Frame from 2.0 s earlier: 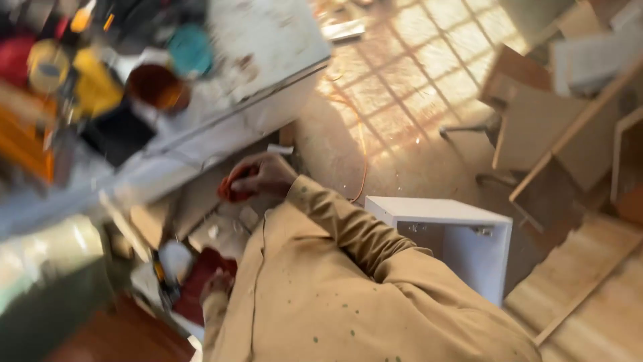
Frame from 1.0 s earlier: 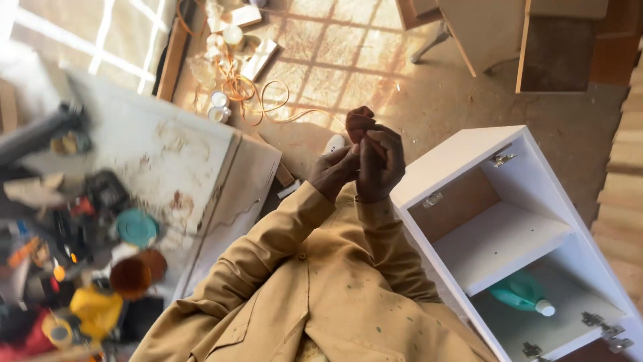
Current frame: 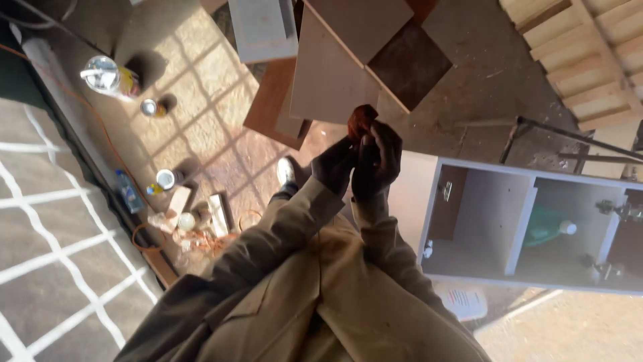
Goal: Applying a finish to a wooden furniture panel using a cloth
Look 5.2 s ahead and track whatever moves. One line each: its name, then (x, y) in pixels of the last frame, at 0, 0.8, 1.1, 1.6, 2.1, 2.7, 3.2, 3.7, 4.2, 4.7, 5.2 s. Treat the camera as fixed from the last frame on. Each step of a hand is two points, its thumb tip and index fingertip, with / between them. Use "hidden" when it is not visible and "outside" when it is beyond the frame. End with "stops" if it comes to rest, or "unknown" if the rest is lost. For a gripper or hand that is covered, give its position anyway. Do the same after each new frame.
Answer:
orange-red stained cloth: (362, 122) (444, 62) (448, 80) (437, 86) (428, 185) outside outside outside outside outside outside
glossy brown wooden door panel with hinge plates: hidden outside outside outside outside (480, 325) outside outside outside outside outside
left hand: (354, 165)/(353, 151) (346, 20)/(333, 34) outside outside outside (473, 308)/(462, 293) outside outside outside outside outside
right hand: (367, 151)/(382, 138) (451, 64)/(453, 65) (457, 78)/(458, 79) (445, 86)/(446, 87) (436, 193)/(439, 190) outside outside outside outside outside outside

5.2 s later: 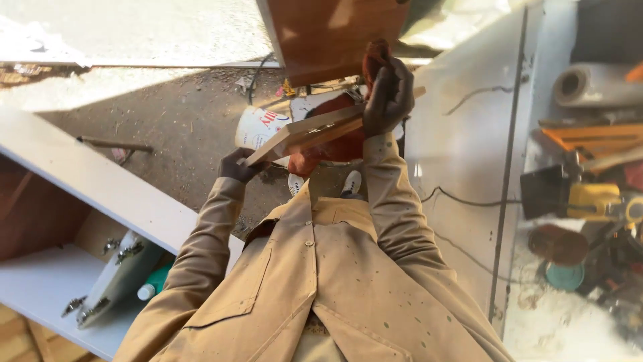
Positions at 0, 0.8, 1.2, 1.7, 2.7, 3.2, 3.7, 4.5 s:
orange-red stained cloth: (375, 61) (597, 273) (566, 252) (590, 264) (576, 272) (593, 284) (641, 290) (427, 158)
glossy brown wooden door panel with hinge plates: (321, 131) (372, 122) (390, 126) (380, 129) (359, 109) (359, 111) (357, 115) (364, 145)
left hand: (266, 163)/(256, 155) (337, 136)/(323, 128) (356, 137)/(331, 138) (344, 142)/(321, 143) (323, 134)/(312, 135) (322, 135)/(306, 146) (320, 138)/(297, 152) (354, 157)/(347, 146)
right hand: (386, 72)/(389, 61) (606, 276)/(612, 276) (567, 249)/(572, 247) (602, 267)/(602, 265) (590, 276)/(579, 267) (606, 295)/(605, 290) (636, 305)/outside (436, 169)/(452, 154)

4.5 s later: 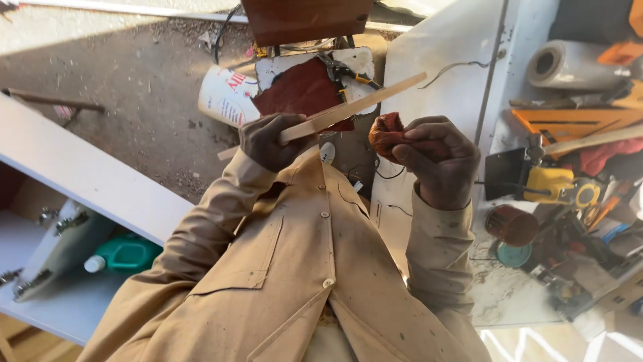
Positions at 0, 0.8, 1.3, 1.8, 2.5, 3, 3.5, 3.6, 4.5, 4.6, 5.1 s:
orange-red stained cloth: (388, 137) (334, 129) (337, 139) (350, 128) (343, 149) (359, 140) (398, 117) (382, 126) (335, 154) (350, 145) (392, 119)
glossy brown wooden door panel with hinge plates: (323, 119) (309, 119) (309, 120) (310, 122) (316, 121) (317, 124) (321, 125) (323, 124) stops
left hand: (312, 132)/(304, 118) (308, 140)/(299, 125) (310, 140)/(302, 125) (313, 147)/(306, 128) (314, 149)/(308, 131) (315, 152)/(307, 133) (312, 155)/(304, 138) (310, 154)/(303, 137) (315, 158)/(309, 136) stops
right hand: (397, 150)/(414, 134) (331, 137)/(339, 123) (333, 143)/(340, 125) (343, 134)/(353, 120) (338, 153)/(348, 136) (352, 136)/(361, 123) (394, 117)/(400, 109) (388, 121)/(394, 113) (336, 152)/(341, 141) (345, 143)/(351, 135) (377, 120)/(384, 114)

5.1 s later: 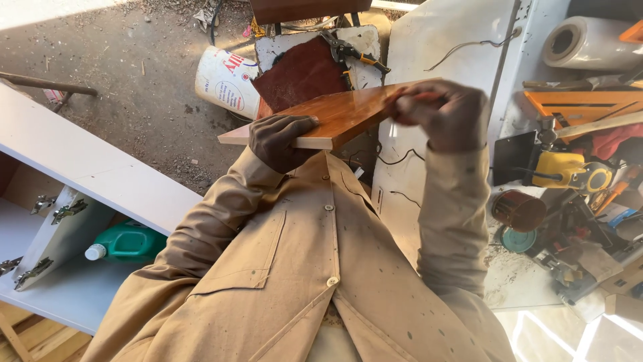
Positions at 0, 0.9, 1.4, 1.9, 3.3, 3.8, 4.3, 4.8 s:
orange-red stained cloth: (405, 104) (409, 108) (352, 157) (381, 130) (492, 129) (559, 228) (517, 216) (542, 223)
glossy brown wooden door panel with hinge plates: (335, 114) (337, 109) (342, 109) (337, 109) (358, 104) (368, 89) (351, 88) (345, 88)
left hand: (326, 147)/(318, 124) (317, 140)/(309, 121) (329, 136)/(322, 118) (328, 135)/(320, 117) (314, 131)/(302, 113) (353, 122)/(345, 108) (307, 119)/(296, 106) (296, 119)/(284, 107)
right hand: (390, 105)/(397, 98) (396, 104)/(404, 100) (345, 152)/(355, 139) (380, 116)/(391, 104) (503, 139)/(506, 127) (559, 229)/(573, 226) (520, 217)/(526, 210) (550, 226)/(556, 224)

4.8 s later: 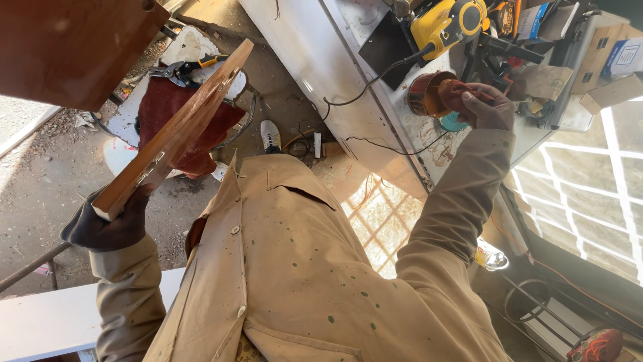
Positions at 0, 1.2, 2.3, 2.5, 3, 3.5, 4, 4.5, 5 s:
orange-red stained cloth: (455, 95) (468, 104) (256, 111) (223, 141) (258, 104) (278, 78) (289, 72) (263, 98) (226, 137)
glossy brown wooden door panel with hinge plates: (175, 130) (184, 133) (171, 176) (169, 177) (162, 182) (173, 175) (177, 169) (175, 169) (163, 180)
left hand: (155, 195)/(134, 194) (159, 183)/(128, 184) (158, 214)/(147, 207) (155, 216)/(146, 209) (147, 223)/(136, 213) (135, 216)/(137, 210) (139, 217)/(137, 209) (144, 220)/(134, 214) (161, 222)/(146, 208)
right hand: (462, 94)/(468, 86) (482, 110)/(485, 102) (251, 108)/(251, 98) (219, 138)/(215, 130) (248, 97)/(250, 86) (271, 71)/(275, 65) (284, 66)/(288, 60) (254, 97)/(255, 86) (218, 131)/(219, 121)

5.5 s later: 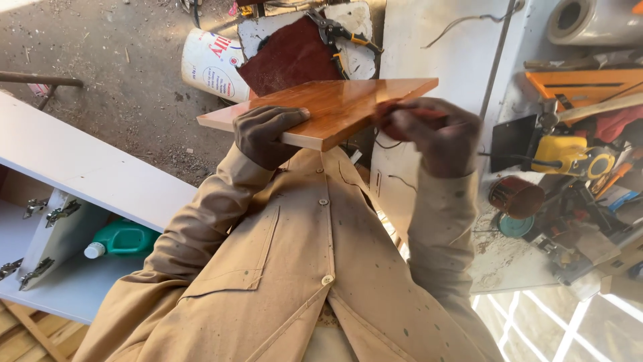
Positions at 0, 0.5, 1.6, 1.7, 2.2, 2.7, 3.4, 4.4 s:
orange-red stained cloth: (396, 118) (357, 148) (385, 106) (363, 116) (399, 128) (430, 121) (385, 149) (394, 135)
glossy brown wooden door panel with hinge plates: (321, 110) (327, 107) (347, 93) (352, 90) (342, 101) (315, 112) (316, 116) (329, 113)
left hand: (315, 132)/(306, 120) (316, 134)/(308, 118) (308, 115)/(295, 104) (310, 113)/(297, 102) (305, 125)/(297, 112) (300, 148)/(302, 137) (314, 152)/(315, 142) (319, 139)/(311, 127)
right hand: (387, 114)/(396, 105) (348, 142)/(357, 130) (393, 98)/(396, 95) (372, 107)/(378, 101) (405, 128)/(408, 115) (431, 114)/(438, 111) (386, 145)/(390, 137) (393, 130)/(402, 121)

